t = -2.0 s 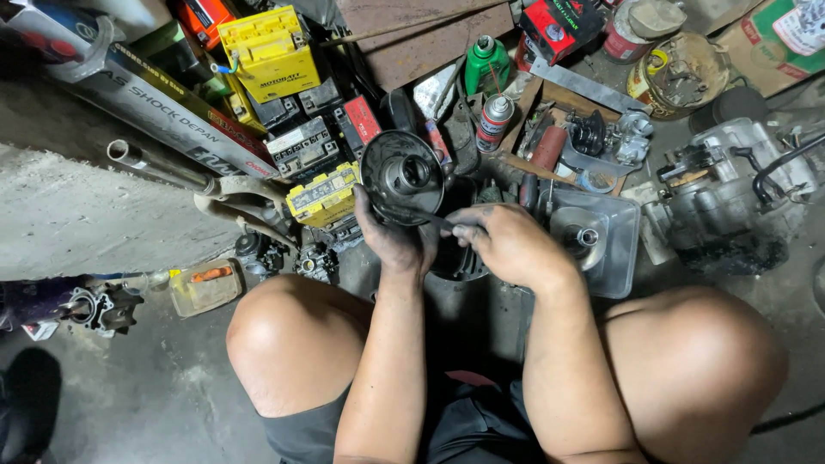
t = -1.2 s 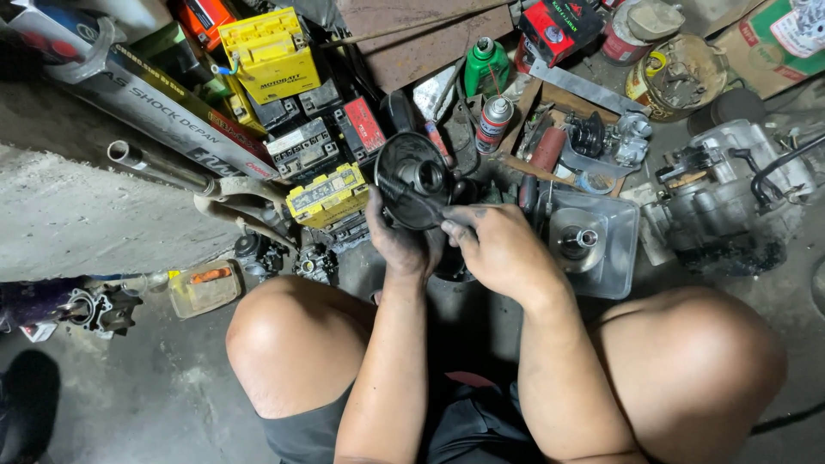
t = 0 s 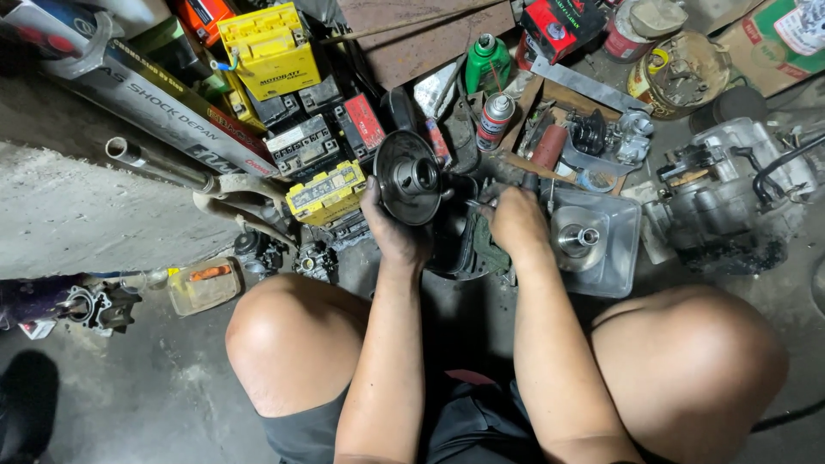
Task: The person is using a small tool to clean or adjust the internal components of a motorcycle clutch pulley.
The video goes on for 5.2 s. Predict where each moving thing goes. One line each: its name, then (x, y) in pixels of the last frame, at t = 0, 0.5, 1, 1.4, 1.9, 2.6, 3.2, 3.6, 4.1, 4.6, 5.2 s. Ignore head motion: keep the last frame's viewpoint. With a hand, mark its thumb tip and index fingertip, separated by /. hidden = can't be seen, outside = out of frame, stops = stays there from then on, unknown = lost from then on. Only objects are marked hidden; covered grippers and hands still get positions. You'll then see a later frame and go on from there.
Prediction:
round metal clutch pulley: (410, 177) (411, 177) (408, 177) (423, 180) (427, 181) (430, 182) (419, 178) (407, 176) (411, 177) (416, 176) (403, 174)
small dark cleaning brush: (474, 205) (478, 204) (486, 206) (447, 202) (450, 203) (457, 195) (442, 206) (470, 207) (461, 215) (442, 225) (470, 203)
left hand: (365, 178)/(396, 159) (366, 179)/(391, 156) (360, 181)/(386, 157) (373, 177)/(418, 149) (380, 177)/(420, 154) (386, 176)/(427, 163) (375, 181)/(409, 151) (360, 182)/(388, 155) (362, 184)/(391, 156) (362, 179)/(403, 151) (355, 184)/(377, 157)
right hand: (485, 209)/(486, 200) (489, 209)/(492, 200) (520, 214)/(521, 208) (470, 214)/(467, 208) (470, 214)/(465, 210) (473, 211)/(472, 212) (464, 220)/(458, 215) (493, 214)/(492, 209) (482, 220)/(480, 213) (466, 230)/(463, 231) (490, 210)/(488, 207)

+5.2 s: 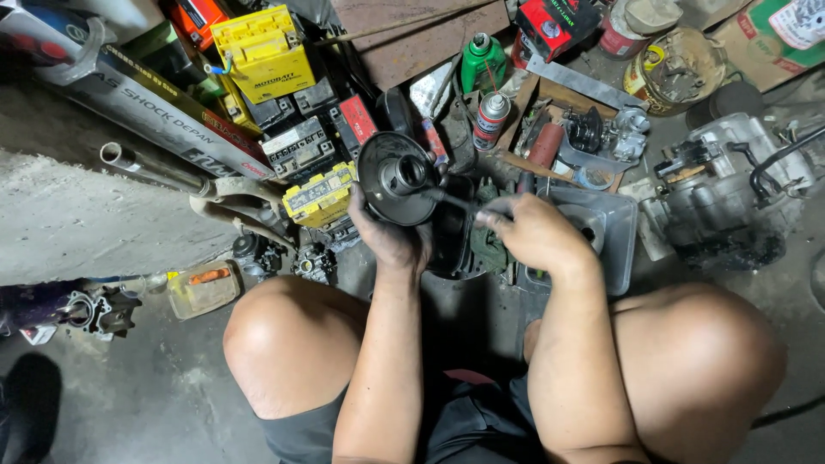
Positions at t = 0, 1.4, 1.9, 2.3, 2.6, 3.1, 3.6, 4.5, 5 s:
round metal clutch pulley: (400, 177) (403, 178) (402, 179) (411, 179) (412, 178) (426, 182) (435, 187) (442, 192) (447, 195)
small dark cleaning brush: (467, 205) (475, 201) (454, 220) (484, 187) (485, 198) (486, 188) (490, 186) (494, 177) (497, 173)
left hand: (351, 187)/(373, 160) (344, 179)/(377, 157) (348, 176)/(382, 156) (359, 167)/(393, 154) (361, 165)/(397, 152) (377, 165)/(415, 157) (391, 164)/(434, 161) (404, 159)/(441, 170) (413, 161)/(449, 178)
right hand: (487, 212)/(485, 209) (497, 206)/(493, 203) (484, 228)/(479, 228) (497, 192)/(494, 189) (501, 206)/(494, 202) (504, 197)/(498, 191) (505, 191)/(498, 190) (506, 185)/(501, 182) (514, 183)/(513, 180)

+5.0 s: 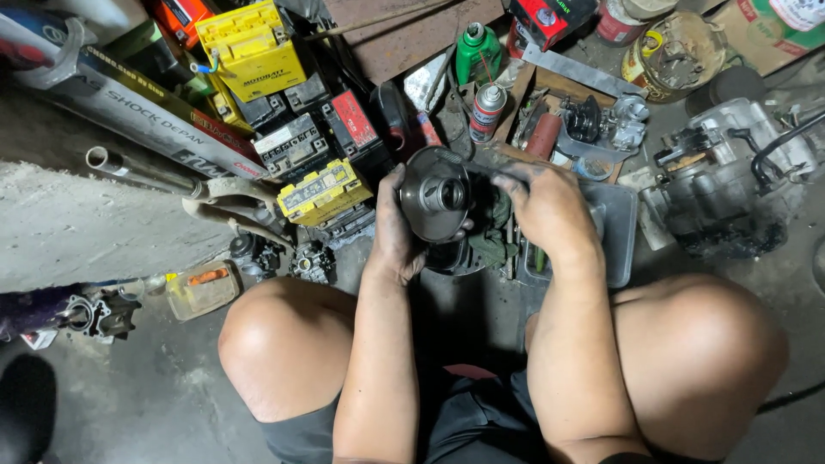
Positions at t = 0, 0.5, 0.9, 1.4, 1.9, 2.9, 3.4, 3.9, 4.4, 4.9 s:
round metal clutch pulley: (436, 195) (434, 193) (417, 187) (407, 186) (401, 177) (402, 176) (400, 176) (419, 189) (437, 217) (439, 217)
small dark cleaning brush: (486, 170) (487, 173) (501, 166) (469, 202) (470, 201) (427, 195) (440, 207) (456, 180) (493, 188) (489, 188)
left hand: (399, 161)/(437, 177) (398, 163)/(433, 176) (376, 155)/(415, 164) (364, 156)/(405, 164) (352, 162)/(393, 154) (350, 170)/(391, 151) (348, 171)/(388, 151) (383, 156)/(424, 164) (422, 167)/(444, 191) (420, 160)/(445, 187)
right hand: (503, 179)/(502, 176) (506, 184)/(505, 180) (518, 180)/(517, 180) (480, 202)/(483, 195) (480, 198)/(489, 197) (452, 215)/(453, 211) (468, 217)/(471, 216) (484, 190)/(483, 184) (522, 189)/(516, 185) (512, 190)/(510, 184)

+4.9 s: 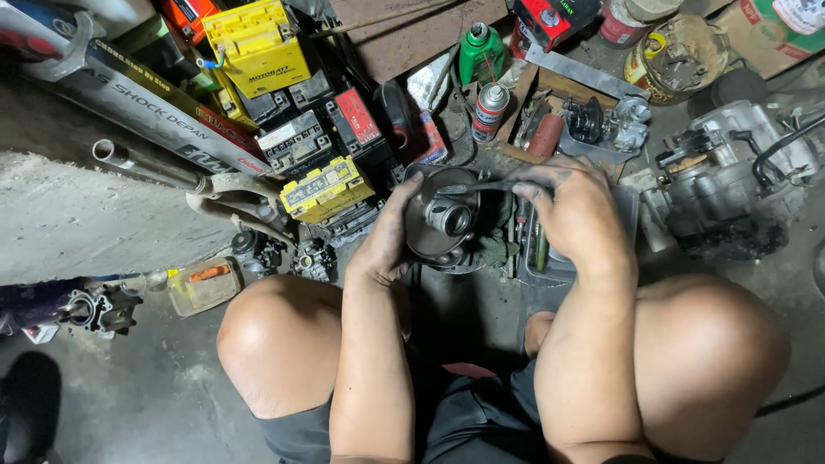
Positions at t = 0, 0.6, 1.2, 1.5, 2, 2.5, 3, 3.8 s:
round metal clutch pulley: (442, 214) (437, 208) (437, 203) (439, 205) (426, 195) (412, 183) (403, 176) (403, 173)
small dark cleaning brush: (492, 186) (492, 181) (500, 169) (488, 168) (501, 171) (498, 169) (491, 167) (482, 175)
left hand: (424, 157)/(448, 184) (413, 155)/(441, 185) (408, 154)/(441, 180) (416, 156)/(447, 182) (391, 154)/(431, 172) (365, 157)/(409, 156) (350, 157)/(397, 148) (356, 175)/(393, 153)
right hand: (516, 188)/(513, 182) (521, 183)/(519, 173) (525, 175)/(525, 167) (519, 171)/(517, 164) (530, 178)/(528, 172) (525, 177)/(522, 172) (518, 176)/(516, 170) (504, 181)/(498, 175)

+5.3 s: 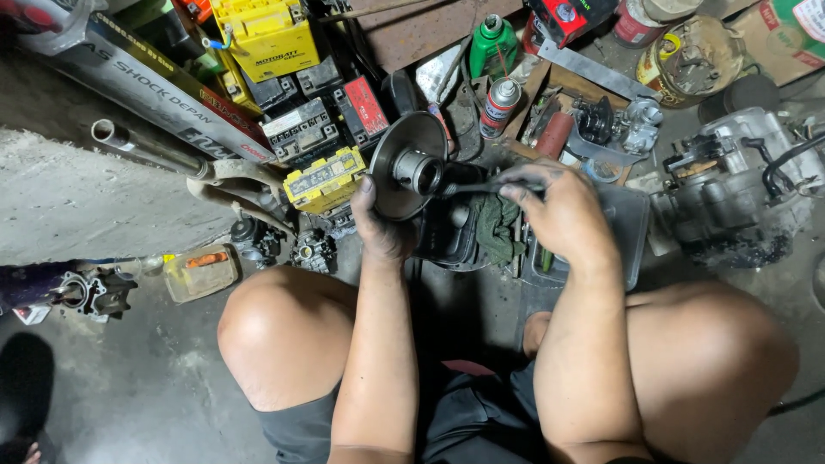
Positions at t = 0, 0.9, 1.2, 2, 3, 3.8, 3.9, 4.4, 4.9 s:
small dark cleaning brush: (483, 187) (479, 196) (488, 193) (469, 189) (448, 194) (458, 194) (462, 193) (487, 188) (489, 188)
left hand: (361, 182)/(395, 150) (379, 181)/(411, 149) (372, 185)/(402, 148) (353, 174)/(383, 137) (348, 169)/(396, 136) (340, 172)/(375, 141) (343, 171)/(375, 141) (364, 171)/(396, 142) (382, 170)/(413, 142)
right hand: (506, 186)/(503, 179) (510, 192)/(505, 183) (520, 195)/(514, 182) (489, 194)/(484, 186) (479, 194)/(473, 182) (482, 200)/(477, 191) (486, 200)/(480, 190) (522, 194)/(510, 182) (521, 193)/(514, 178)

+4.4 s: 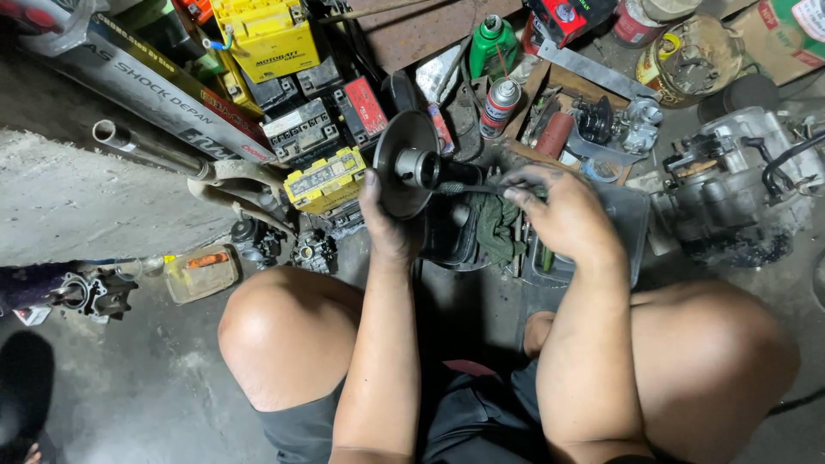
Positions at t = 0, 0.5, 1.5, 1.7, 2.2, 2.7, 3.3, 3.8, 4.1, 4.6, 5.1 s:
small dark cleaning brush: (485, 188) (487, 188) (478, 188) (486, 190) (481, 194) (483, 200) (497, 180) (495, 171) (480, 189) (487, 186) (478, 203)
left hand: (362, 172)/(393, 142) (379, 171)/(410, 143) (371, 164)/(410, 140) (367, 167)/(406, 142) (368, 169)/(407, 145) (370, 172)/(405, 144) (365, 167)/(404, 142) (358, 163)/(397, 141) (349, 160)/(388, 139) (351, 158)/(391, 135) (355, 160)/(397, 137)
right hand: (519, 193)/(507, 181) (519, 193)/(511, 178) (512, 191)/(504, 183) (519, 189)/(510, 180) (513, 195)/(505, 184) (517, 205)/(509, 195) (520, 194)/(517, 184) (520, 187)/(515, 176) (509, 198)/(501, 189) (510, 192)/(506, 182) (515, 207)/(504, 198)

